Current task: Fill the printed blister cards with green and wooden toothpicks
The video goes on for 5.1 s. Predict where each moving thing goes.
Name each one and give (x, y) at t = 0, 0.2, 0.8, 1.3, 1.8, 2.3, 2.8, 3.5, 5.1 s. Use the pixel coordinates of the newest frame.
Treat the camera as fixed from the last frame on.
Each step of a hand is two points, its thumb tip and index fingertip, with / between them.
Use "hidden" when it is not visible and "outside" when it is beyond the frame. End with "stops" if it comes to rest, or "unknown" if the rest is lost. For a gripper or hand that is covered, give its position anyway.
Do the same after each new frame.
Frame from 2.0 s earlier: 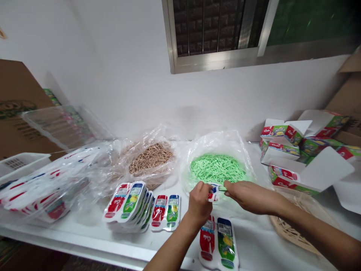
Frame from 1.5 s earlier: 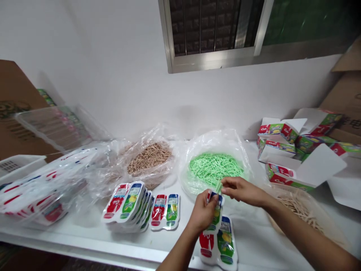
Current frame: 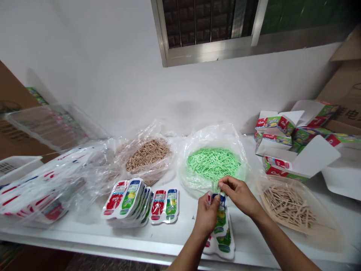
red and green printed blister card: (217, 213) (217, 213) (219, 218) (218, 216) (218, 208) (227, 202) (225, 201) (219, 200) (279, 163)
left hand: (221, 195)/(220, 203) (221, 195)/(220, 203) (223, 199)/(225, 205) (222, 199)/(223, 206) (224, 199)/(218, 188) (226, 198)/(225, 203) (227, 196)/(224, 200) (220, 193)/(219, 197) (274, 162)/(278, 164)
right hand: (220, 185)/(220, 187) (221, 185)/(220, 183) (222, 189)/(224, 192) (221, 185)/(220, 191) (260, 190)/(253, 188) (266, 190)/(269, 185) (268, 177)/(266, 181) (264, 193)/(266, 195) (293, 180)/(284, 180)

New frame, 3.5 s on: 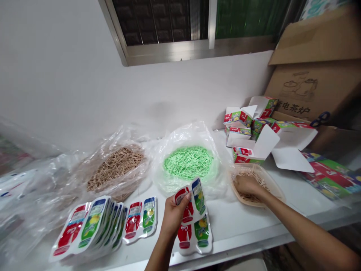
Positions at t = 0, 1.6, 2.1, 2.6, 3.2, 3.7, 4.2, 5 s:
red and green printed blister card: (191, 202) (240, 154) (212, 177) (196, 196) (194, 200) (199, 205) (198, 229) (200, 233)
bunch of wooden toothpicks: hidden (249, 177) (235, 177) (226, 179) (198, 194) (192, 195) (187, 195) (189, 196)
left hand: (191, 195)/(192, 198) (236, 154)/(240, 155) (210, 172)/(213, 181) (195, 190)/(197, 201) (192, 202)/(194, 208) (196, 213)/(200, 205) (194, 206)/(197, 210) (194, 206)/(200, 207)
right hand: (234, 183)/(236, 184) (251, 168)/(245, 168) (233, 181)/(230, 186) (230, 185)/(225, 183) (206, 199)/(211, 200) (207, 205)/(197, 199) (191, 200)/(192, 205) (194, 199)/(192, 201)

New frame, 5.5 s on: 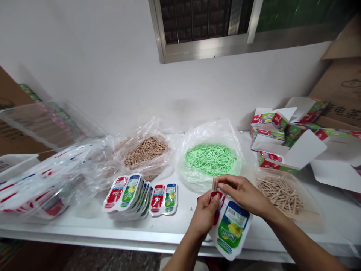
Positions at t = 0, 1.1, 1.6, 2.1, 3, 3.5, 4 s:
red and green printed blister card: (225, 224) (226, 226) (226, 230) (226, 225) (206, 196) (207, 194) (197, 195)
left hand: (221, 196)/(225, 200) (222, 199)/(224, 207) (222, 201)/(226, 209) (220, 199)/(223, 206) (202, 196)/(204, 189) (203, 205)/(197, 186) (189, 199)/(191, 194)
right hand: (220, 186)/(216, 187) (229, 191)/(228, 194) (219, 190)/(217, 194) (223, 190)/(224, 195) (225, 188)/(222, 187) (221, 185)/(218, 184) (200, 197)/(198, 196)

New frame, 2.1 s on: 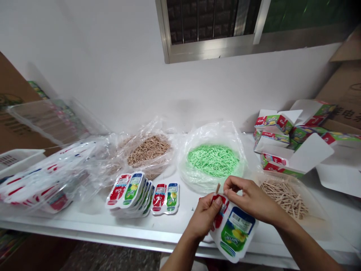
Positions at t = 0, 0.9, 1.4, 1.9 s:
red and green printed blister card: (229, 226) (209, 197) (210, 195) (199, 196)
left hand: (223, 200)/(226, 207) (205, 196)/(207, 190) (206, 205)/(200, 186) (192, 199)/(193, 194)
right hand: (227, 191)/(227, 196) (228, 189)/(225, 188) (224, 186)/(221, 185) (203, 197)/(201, 196)

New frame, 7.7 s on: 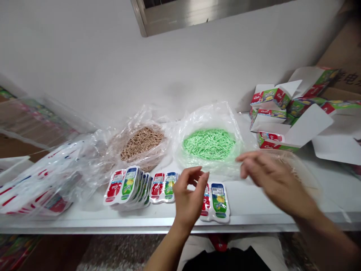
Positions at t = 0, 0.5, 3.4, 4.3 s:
red and green printed blister card: (213, 201) (208, 195) (206, 190) (236, 176)
left hand: (203, 185)/(197, 179) (197, 185)/(196, 189) (211, 178)/(210, 180) (241, 166)/(238, 168)
right hand: (236, 175)/(234, 181) (221, 193)/(227, 190) unknown

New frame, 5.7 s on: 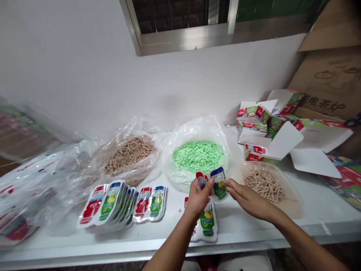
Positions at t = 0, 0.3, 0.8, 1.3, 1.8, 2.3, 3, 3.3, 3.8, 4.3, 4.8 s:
red and green printed blister card: (212, 184) (208, 190) (204, 194) (199, 194) (197, 201) (196, 201) (197, 202) (203, 204) (204, 228) (198, 226) (194, 223)
bunch of wooden toothpicks: (227, 182) (221, 185) (214, 185) (207, 186) (206, 196) (206, 197) (207, 197) (202, 193) (195, 187) (189, 184) (185, 185)
left hand: (214, 180)/(214, 181) (207, 184)/(211, 192) (206, 197)/(201, 197) (197, 201)/(196, 196) (193, 206)/(197, 199) (193, 208)/(196, 199) (195, 211)/(195, 201) (199, 213)/(204, 203) (202, 203)/(203, 203) (191, 194)/(196, 199) (189, 194)/(193, 200)
right hand: (227, 189)/(225, 191) (223, 192)/(221, 194) (217, 193)/(220, 199) (215, 193)/(218, 197) (222, 196)/(217, 202) (214, 200)/(216, 202) (214, 201)/(217, 204) (224, 200)/(210, 199) (197, 190)/(198, 191) (190, 187)/(194, 192) (193, 189)/(195, 193)

